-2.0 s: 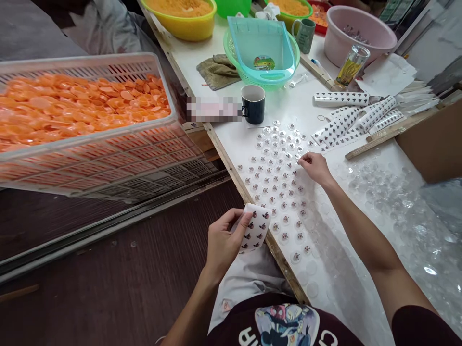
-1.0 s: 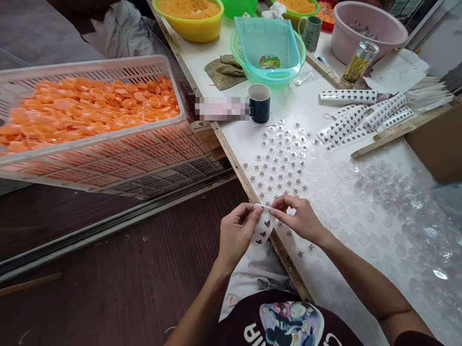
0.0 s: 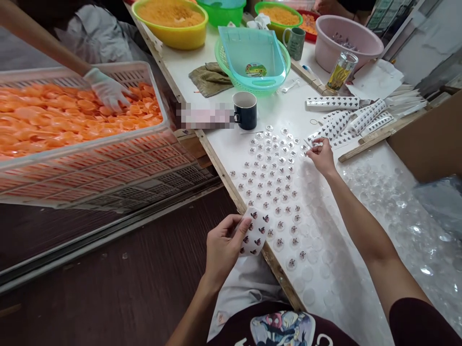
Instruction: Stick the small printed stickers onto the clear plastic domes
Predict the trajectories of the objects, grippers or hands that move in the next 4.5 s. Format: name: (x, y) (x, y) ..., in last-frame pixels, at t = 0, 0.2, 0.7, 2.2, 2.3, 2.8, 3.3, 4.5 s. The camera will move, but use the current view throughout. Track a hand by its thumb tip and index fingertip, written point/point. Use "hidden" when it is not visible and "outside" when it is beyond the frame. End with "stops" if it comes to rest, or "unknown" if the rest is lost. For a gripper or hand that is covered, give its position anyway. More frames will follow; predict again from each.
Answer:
white sticker strip: (254, 233) (252, 231) (251, 230) (262, 241) (263, 238) (261, 230) stops
right hand: (310, 153)/(313, 141) (305, 155)/(304, 145) (308, 160)/(309, 163) (267, 214)/(270, 202) (263, 217)/(267, 203) (306, 168)/(312, 157) (305, 168)/(306, 160) (269, 220)/(268, 219)

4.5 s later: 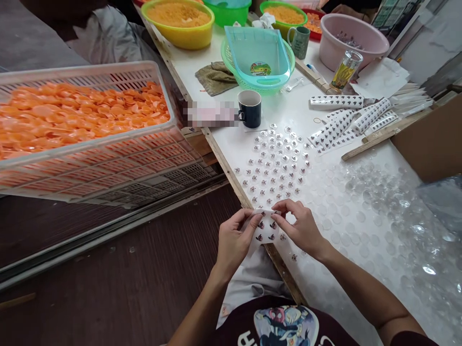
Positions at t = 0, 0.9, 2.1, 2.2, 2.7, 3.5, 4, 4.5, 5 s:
white sticker strip: (265, 228) (265, 224) (262, 220) (262, 220) (261, 219) (254, 212) (263, 229) (267, 275) (276, 277)
left hand: (260, 216)/(262, 219) (259, 216)/(257, 228) (255, 213)/(256, 222) (255, 213)/(256, 222) (254, 213)/(254, 223) (250, 209)/(249, 210) (262, 220)/(262, 225) (261, 262)/(255, 261) (271, 271)/(265, 269)
right hand: (273, 215)/(271, 214) (331, 162)/(347, 150) (336, 167)/(349, 146) (334, 162)/(347, 144) (319, 155)/(323, 142) (318, 152)/(325, 137) (269, 211)/(266, 192) (269, 250)/(274, 225) (304, 271)/(323, 226)

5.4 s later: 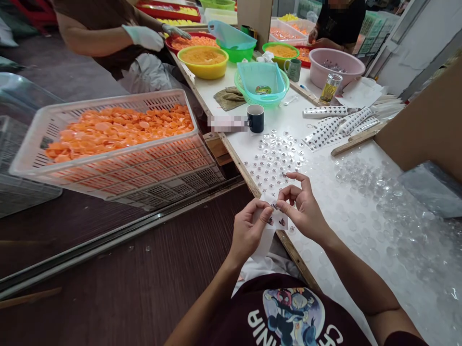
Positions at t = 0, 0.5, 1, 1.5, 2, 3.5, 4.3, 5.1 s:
white sticker strip: (273, 218) (271, 210) (249, 194) (248, 195) (248, 196) (254, 212) stops
left hand: (273, 208)/(271, 215) (269, 203)/(270, 208) (245, 189)/(246, 192) (245, 190)/(246, 192) (246, 192)/(247, 194) (255, 194)/(257, 201) (257, 197)/(258, 204) (255, 196)/(255, 204)
right hand: (278, 203)/(285, 179) (271, 196)/(281, 174) (307, 148)/(310, 139) (311, 150)/(312, 151) (307, 161)/(307, 161) (265, 193)/(268, 196) (308, 160)/(316, 152) (302, 165)/(303, 168)

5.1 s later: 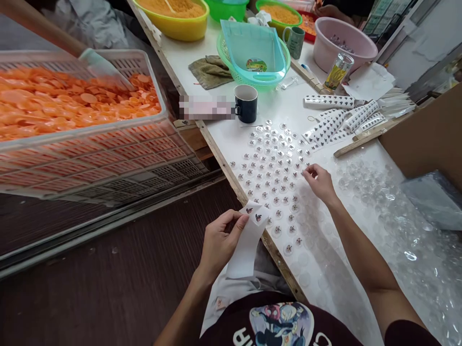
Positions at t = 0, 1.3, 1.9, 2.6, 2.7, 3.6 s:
white sticker strip: (248, 237) (259, 262) (259, 261) (246, 253) (246, 253) (243, 255)
left hand: (246, 217)/(247, 226) (256, 222)/(256, 227) (258, 221)/(254, 234) (256, 222)/(250, 238) (255, 221)/(249, 237) (250, 223)/(247, 236)
right hand: (304, 171)/(304, 174) (258, 230)/(264, 232) (273, 220)/(273, 222) (307, 185)/(315, 174) (307, 187)/(313, 176) (305, 198)/(305, 200)

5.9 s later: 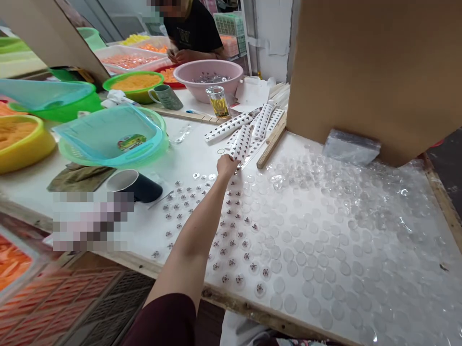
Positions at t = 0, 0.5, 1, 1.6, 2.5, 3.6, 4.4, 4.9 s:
white sticker strip: (240, 144) (225, 244) outside outside outside (205, 343) outside outside
left hand: (244, 160)/(236, 161) (232, 249)/(225, 243) outside outside outside outside outside outside

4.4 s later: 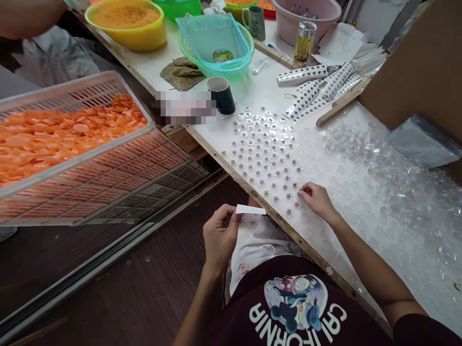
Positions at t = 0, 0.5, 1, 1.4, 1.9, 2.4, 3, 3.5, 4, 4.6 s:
white sticker strip: (250, 212) (236, 234) (249, 241) (251, 232) (258, 220) (259, 213) (257, 213) (257, 213) (259, 212) (263, 224)
left hand: (242, 211)/(240, 221) (246, 204)/(238, 217) (242, 202)/(252, 208) (247, 209)/(248, 212) (253, 209)/(255, 215) (252, 209)/(255, 212) (250, 208)/(253, 211) (249, 208)/(252, 211) (253, 206)/(255, 211) (260, 206)/(259, 216)
right hand: (299, 192)/(299, 195) (286, 192)/(282, 190) (253, 213)/(254, 212) (259, 207)/(258, 207) (256, 204)/(258, 188) (304, 173)/(314, 163) (302, 176)/(300, 165) (307, 183)/(308, 186) (296, 183)/(298, 184) (271, 207)/(271, 208)

